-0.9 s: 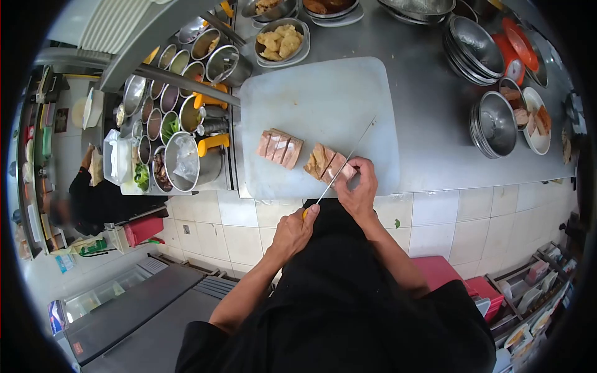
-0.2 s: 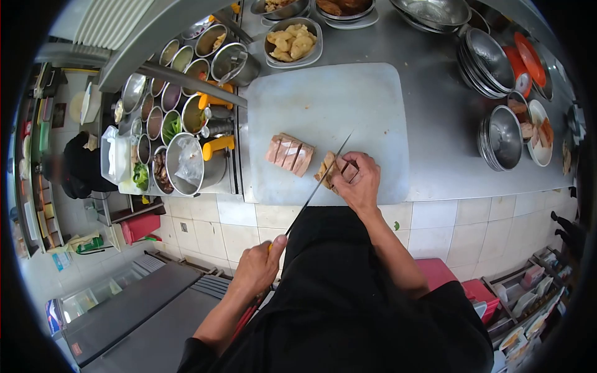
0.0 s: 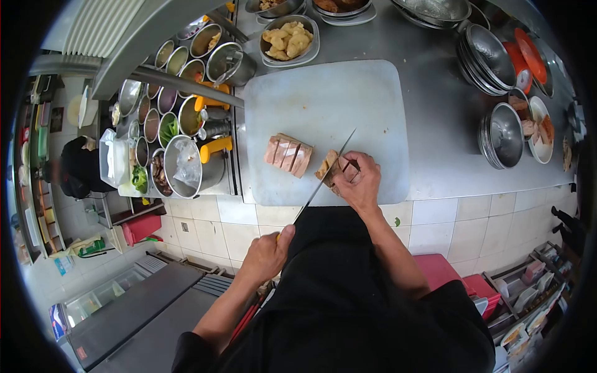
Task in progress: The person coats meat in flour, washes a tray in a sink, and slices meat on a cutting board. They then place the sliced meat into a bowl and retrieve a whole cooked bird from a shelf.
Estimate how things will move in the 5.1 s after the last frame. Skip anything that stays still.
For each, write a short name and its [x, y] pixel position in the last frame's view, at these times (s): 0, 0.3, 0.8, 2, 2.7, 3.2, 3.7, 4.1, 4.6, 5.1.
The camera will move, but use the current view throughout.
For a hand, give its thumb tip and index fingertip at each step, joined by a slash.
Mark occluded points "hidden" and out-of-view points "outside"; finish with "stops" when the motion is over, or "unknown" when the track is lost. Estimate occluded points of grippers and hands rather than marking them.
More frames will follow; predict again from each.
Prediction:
yellow-handled knife: [314, 191] [315, 191] [295, 174] [226, 160] stops
pale pink sliced meat block: [288, 155] [288, 155] [288, 155] [288, 155] [291, 157] [296, 147] [348, 118] stops
browned sliced meat block: [337, 172] [335, 173] [338, 175] [338, 175] [337, 175] [348, 185] [380, 114] stops
small steel bowl: [506, 135] [506, 135] [506, 135] [379, 110] [368, 119] stops
left hand: [290, 226]/[281, 247] [288, 221]/[279, 244] [267, 215]/[271, 231] [239, 198]/[217, 182] [297, 176]/[299, 136] [303, 160]/[296, 131] [342, 135]/[341, 87] [331, 114]/[333, 103] [326, 120]/[327, 116] [300, 140]/[304, 135]
right hand: [341, 171]/[347, 158] [339, 173]/[346, 157] [380, 158]/[391, 143] [387, 146]/[377, 138] [354, 196]/[316, 173] [360, 200]/[343, 164] [389, 137]/[389, 88] [385, 143]/[394, 87] [542, 107]/[547, 103] [486, 73]/[488, 69]

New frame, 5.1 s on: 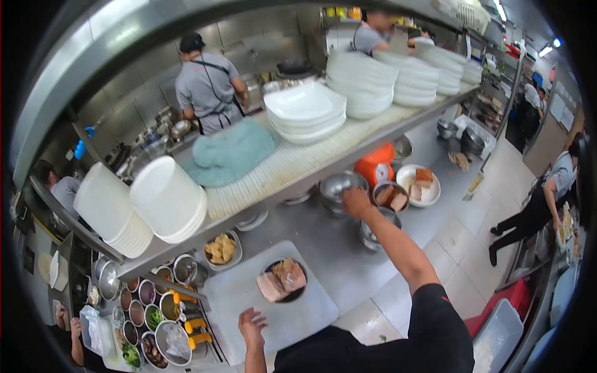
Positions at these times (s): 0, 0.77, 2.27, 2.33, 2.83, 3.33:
wide steel bowl: [343, 189] [264, 303] [260, 324] [261, 323] [262, 322] hidden
left hand: [249, 309]/[252, 307] [248, 309]/[249, 304] [253, 341]/[259, 341] stops
right hand: [343, 203]/[344, 198] [281, 334]/[266, 318] outside outside outside unknown

